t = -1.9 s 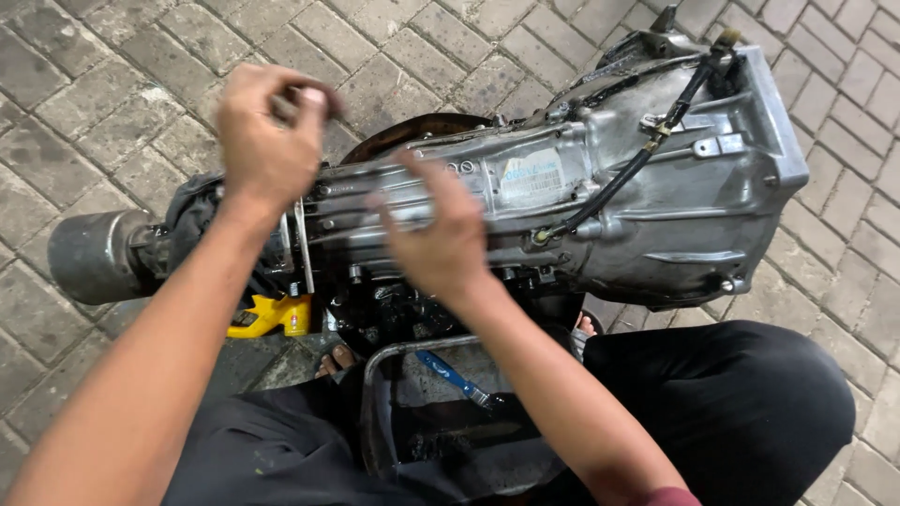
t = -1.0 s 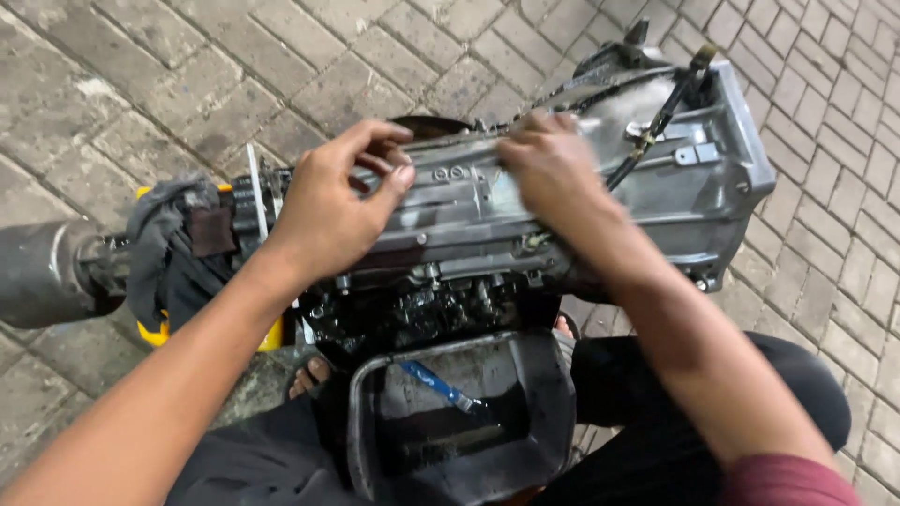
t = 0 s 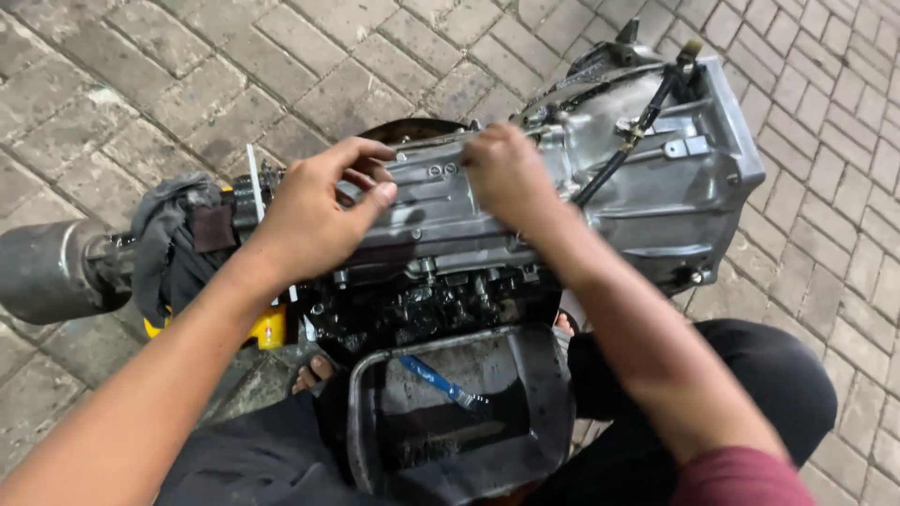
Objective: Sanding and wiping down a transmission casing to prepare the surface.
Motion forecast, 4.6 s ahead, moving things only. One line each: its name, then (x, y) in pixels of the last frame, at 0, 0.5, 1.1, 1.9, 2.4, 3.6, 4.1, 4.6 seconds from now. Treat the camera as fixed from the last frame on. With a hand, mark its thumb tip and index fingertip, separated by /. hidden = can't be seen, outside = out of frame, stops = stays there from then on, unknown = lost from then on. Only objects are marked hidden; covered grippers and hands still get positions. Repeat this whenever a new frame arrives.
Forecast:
small brown sandpaper piece: hidden hidden (512, 142) (554, 155) (497, 215) (447, 208) (462, 210) (446, 222)
dark brown sandpaper piece: (214, 228) (214, 228) (214, 228) (214, 228) (214, 228) (190, 191) (206, 221) (190, 188)
left hand: (388, 188)/(393, 155) (372, 195)/(380, 162) (375, 202)/(384, 177) (409, 179)/(413, 163) (211, 213)/(216, 207) (180, 204)/(183, 199) (216, 244)/(215, 232) (181, 199)/(194, 188)
right hand: (481, 158)/(478, 163) (510, 153)/(509, 153) (526, 145)/(512, 138) (573, 165)/(559, 132) (506, 210)/(485, 213) (467, 206)/(451, 200) (507, 216)/(482, 208) (470, 220)/(455, 217)

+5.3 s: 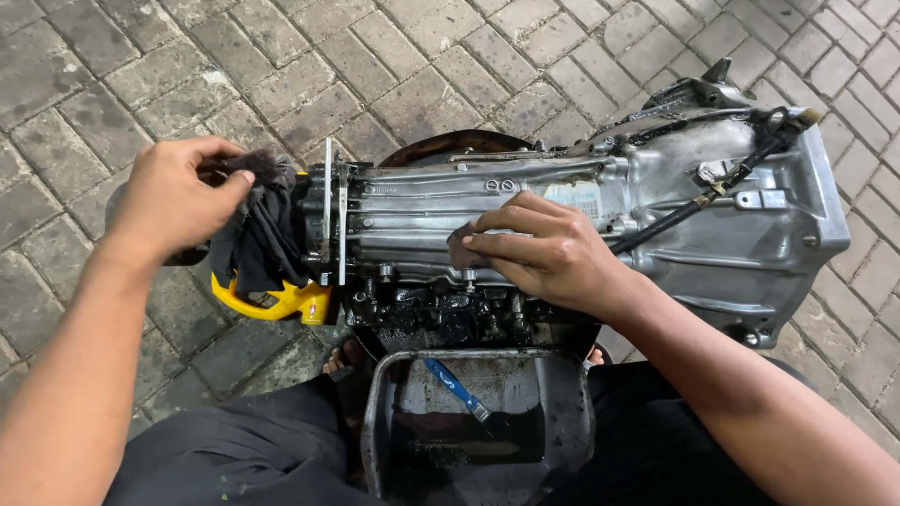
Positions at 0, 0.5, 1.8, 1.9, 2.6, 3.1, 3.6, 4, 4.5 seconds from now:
small brown sandpaper piece: (464, 249) (447, 260) (369, 209) stops
dark brown sandpaper piece: (255, 166) (262, 195) hidden hidden hidden hidden hidden hidden hidden
grey wiping rag: (257, 225) (257, 225) (342, 136) (516, 167) outside (766, 225) (790, 220) (779, 240) (751, 236)
left hand: (250, 182)/(260, 174) (260, 214)/(278, 195) (268, 72)/(278, 63) (428, 135)/(440, 126) (507, 258)/(513, 229) (515, 297)/(520, 273) (492, 308)/(501, 278) stops
right hand: (483, 250)/(467, 245) (459, 257)/(444, 251) (531, 245)/(531, 167) (530, 273)/(575, 148) outside (735, 243)/(719, 211) (783, 250)/(769, 223) (768, 236)/(762, 236) (722, 243)/(720, 246)

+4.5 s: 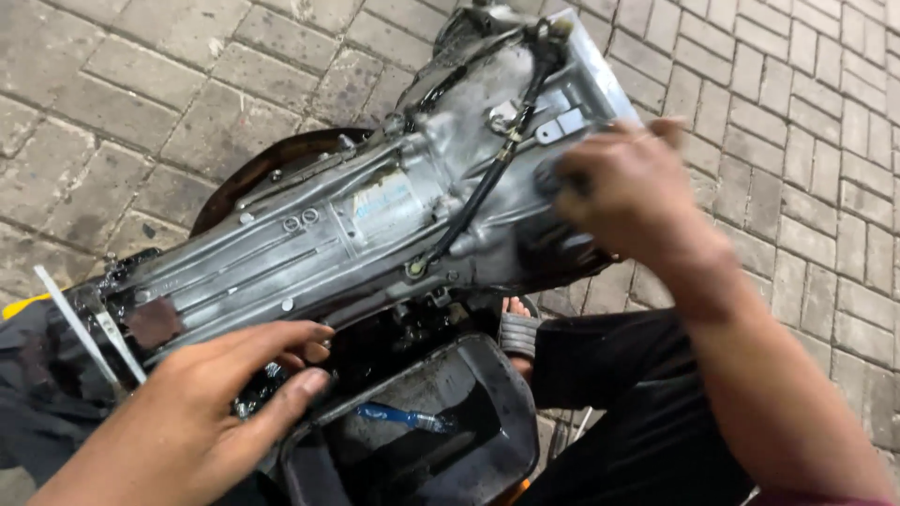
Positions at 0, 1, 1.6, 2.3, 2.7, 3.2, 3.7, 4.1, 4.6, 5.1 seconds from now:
grey wiping rag: (560, 179) (342, 199) hidden hidden (361, 220) (345, 235) (341, 226) (306, 225) (340, 229) (339, 236)
left hand: (321, 384)/(329, 341) (317, 396)/(326, 347) (290, 398)/(301, 345) (287, 396)/(302, 342) (243, 426)/(255, 372) (234, 433)/(247, 374) (191, 419)/(202, 372) (209, 407)/(224, 363) (185, 417)/(202, 375) (202, 404)/(216, 364)
right hand: (544, 190)/(545, 191) (356, 197)/(346, 203) (375, 167)/(370, 150) (327, 184)/(315, 173) (365, 143)/(313, 139) (311, 176)/(295, 195) (335, 177)/(295, 180) (322, 195)/(283, 208) (318, 187)/(319, 205) (308, 179)/(269, 189)

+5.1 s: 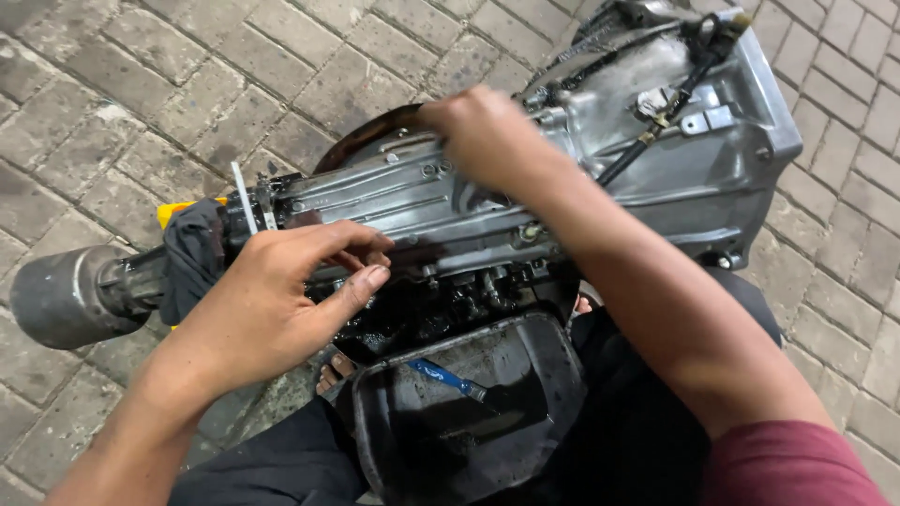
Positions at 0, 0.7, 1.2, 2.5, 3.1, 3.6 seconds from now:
grey wiping rag: (471, 187) (565, 120) (641, 66) (590, 111) (629, 90) (579, 111)
left hand: (383, 281)/(391, 256) (358, 282)/(365, 259) (378, 280)/(386, 255) (410, 255)/(416, 240) (413, 262)/(419, 242) (427, 252)/(431, 233)
right hand: (459, 130)/(421, 134) (450, 121)/(399, 121) (695, 10)/outside (600, 119)/(585, 126) (634, 79)/(624, 78) (595, 123)/(546, 127)

